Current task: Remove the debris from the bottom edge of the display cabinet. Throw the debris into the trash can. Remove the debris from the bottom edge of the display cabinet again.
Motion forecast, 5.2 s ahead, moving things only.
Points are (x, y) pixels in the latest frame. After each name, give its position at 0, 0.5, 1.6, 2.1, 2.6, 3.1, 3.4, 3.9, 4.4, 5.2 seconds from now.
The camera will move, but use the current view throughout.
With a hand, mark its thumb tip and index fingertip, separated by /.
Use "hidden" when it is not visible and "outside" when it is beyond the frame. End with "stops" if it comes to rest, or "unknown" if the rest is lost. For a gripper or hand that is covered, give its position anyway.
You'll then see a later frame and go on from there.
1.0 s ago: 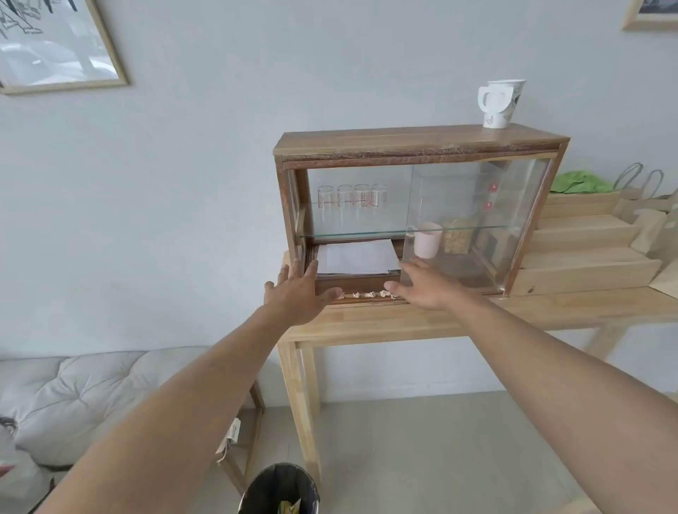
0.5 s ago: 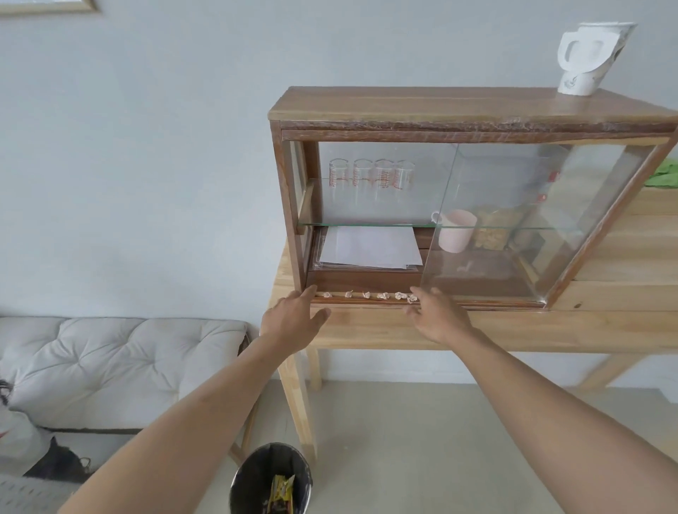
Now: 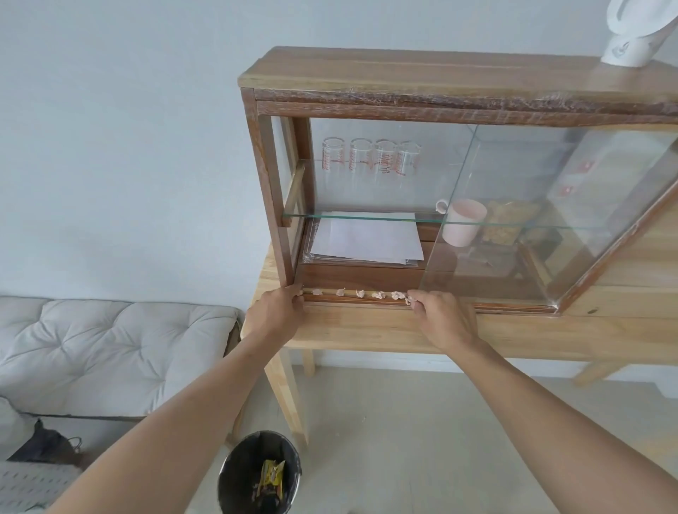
small crumpled paper scrap: (301, 291) (297, 295) (238, 430) (237, 486) hidden hidden hidden hidden hidden hidden
small crumpled paper scrap: (400, 296) (396, 295) (282, 414) (261, 468) hidden hidden hidden hidden hidden hidden
left hand: (295, 295)/(303, 287) (295, 293)/(299, 286) (233, 430)/(240, 424) (234, 486)/(240, 483) (227, 476)/(213, 464) (199, 409)/(182, 386) (225, 339)/(209, 312) (325, 299)/(312, 272) (315, 288)/(317, 293) (322, 288)/(320, 292)
right hand: (418, 300)/(408, 295) (399, 293)/(395, 297) (281, 412)/(289, 412) (262, 466)/(268, 465) (254, 467)/(259, 445) (219, 408)/(233, 386) (257, 342)/(267, 324) (361, 299)/(369, 289) (376, 298)/(376, 286) (362, 290)/(365, 292)

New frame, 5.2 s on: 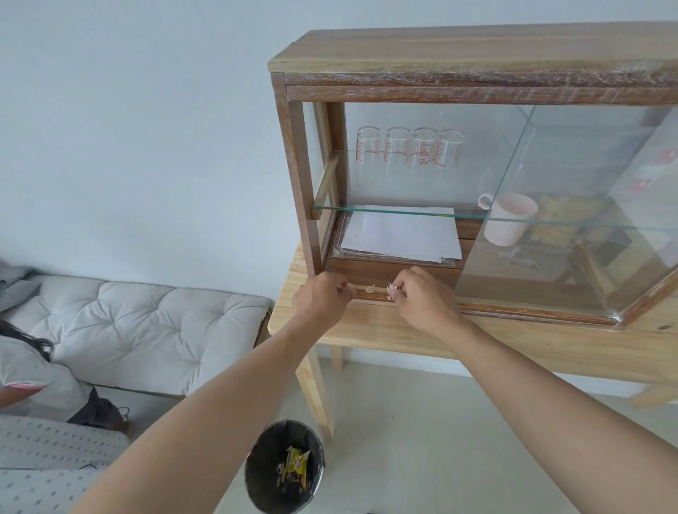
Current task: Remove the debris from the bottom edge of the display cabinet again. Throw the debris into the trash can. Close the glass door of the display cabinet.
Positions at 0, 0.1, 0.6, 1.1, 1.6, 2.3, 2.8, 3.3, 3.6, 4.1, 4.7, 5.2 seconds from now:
small crumpled paper scrap: (350, 286) (351, 286) (326, 317) (301, 349) (274, 381) (258, 463) hidden hidden hidden hidden hidden hidden
small crumpled paper scrap: (391, 289) (391, 289) (401, 296) (407, 317) (319, 381) (287, 459) hidden hidden hidden hidden hidden hidden
sliding glass cabinet door: (581, 212) (581, 212) (581, 212) (581, 212) (581, 212) (581, 212) (581, 212) (581, 212) (581, 212) (581, 212) (548, 219) (451, 217)
left hand: (351, 284)/(348, 288) (352, 285)/(352, 289) (370, 283)/(375, 285) (355, 283)/(360, 289) (271, 384)/(275, 386) (254, 467)/(258, 467) (254, 472)/(249, 462) (230, 410)/(223, 390) (239, 346)/(233, 320) (334, 272)/(304, 226) (338, 271)/(304, 219) (337, 271)/(312, 223)
right hand: (392, 288)/(395, 291) (394, 286)/(398, 290) (404, 294)/(407, 299) (410, 317)/(410, 322) (319, 378)/(324, 384) (286, 454)/(290, 456) (276, 453)/(284, 446) (252, 408)/(262, 387) (265, 340)/(275, 324) (494, 263)/(490, 264) (505, 265)/(485, 217) (406, 254)/(382, 209)

